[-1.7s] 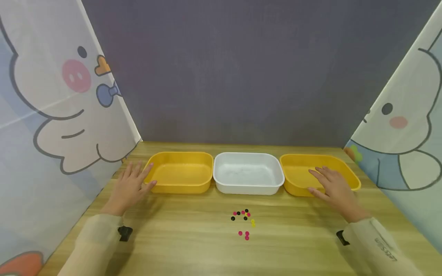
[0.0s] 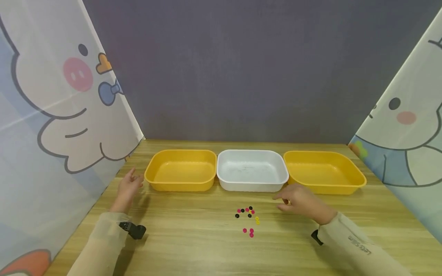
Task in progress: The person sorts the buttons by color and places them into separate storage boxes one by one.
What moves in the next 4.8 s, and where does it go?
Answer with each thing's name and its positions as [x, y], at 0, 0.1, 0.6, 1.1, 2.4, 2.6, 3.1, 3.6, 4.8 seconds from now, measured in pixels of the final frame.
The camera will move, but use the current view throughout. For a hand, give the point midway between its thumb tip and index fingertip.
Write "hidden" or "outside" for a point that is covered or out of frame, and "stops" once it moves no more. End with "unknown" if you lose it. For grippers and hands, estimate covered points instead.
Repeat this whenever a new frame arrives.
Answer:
left hand: [131, 174] [131, 175] [136, 179] [146, 183] [142, 180] stops
right hand: [277, 206] [275, 209] [265, 219] [259, 228] [257, 237] [257, 238] [255, 236] [253, 236] [250, 238]

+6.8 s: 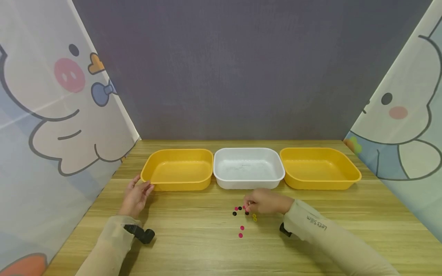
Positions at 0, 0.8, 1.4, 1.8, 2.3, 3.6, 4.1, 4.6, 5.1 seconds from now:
small pink button: [247, 210] [238, 184] [230, 177] [226, 174] [216, 173] [197, 164] [198, 159] [195, 156] [194, 158]
right hand: [248, 215] [239, 186] [231, 179] [226, 177] [216, 175] [196, 166] [197, 160] stops

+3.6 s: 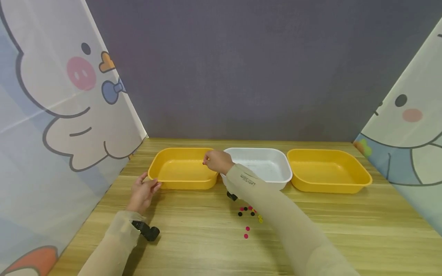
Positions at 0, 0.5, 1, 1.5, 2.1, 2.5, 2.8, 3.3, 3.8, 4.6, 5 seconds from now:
small pink button: [204, 163] [204, 158] [201, 155] [200, 158] [208, 173] stops
right hand: [202, 165] [204, 159] [202, 156] [203, 158] [205, 158] [211, 165] [216, 174] [229, 188] [245, 209] [248, 231] [248, 233]

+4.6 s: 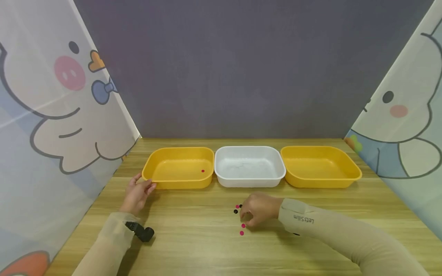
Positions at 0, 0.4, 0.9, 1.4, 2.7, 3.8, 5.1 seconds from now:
small pink button: [243, 225] [243, 225] [243, 225] [243, 224] [242, 223] [234, 195] [223, 182]
right hand: [244, 227] [245, 229] [244, 231] [243, 231] [246, 230] [236, 200] [225, 186]

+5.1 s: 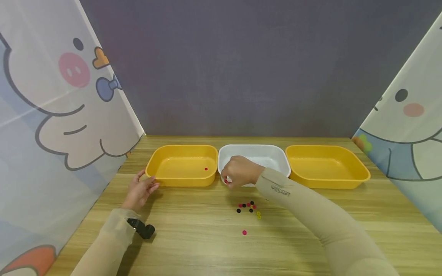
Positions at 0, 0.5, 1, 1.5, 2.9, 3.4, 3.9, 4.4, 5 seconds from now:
small pink button: [226, 181] [218, 173] [213, 170] [210, 165] [200, 158] [196, 155] [198, 175] stops
right hand: [227, 185] [218, 175] [213, 173] [210, 169] [200, 161] [194, 158] [197, 163] [213, 173] [223, 181]

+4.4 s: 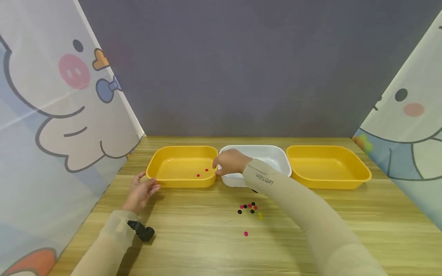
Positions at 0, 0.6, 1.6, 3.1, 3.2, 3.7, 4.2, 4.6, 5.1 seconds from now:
right hand: [214, 174] [224, 182] [235, 211] [245, 238] [245, 239] [245, 240] [246, 244] stops

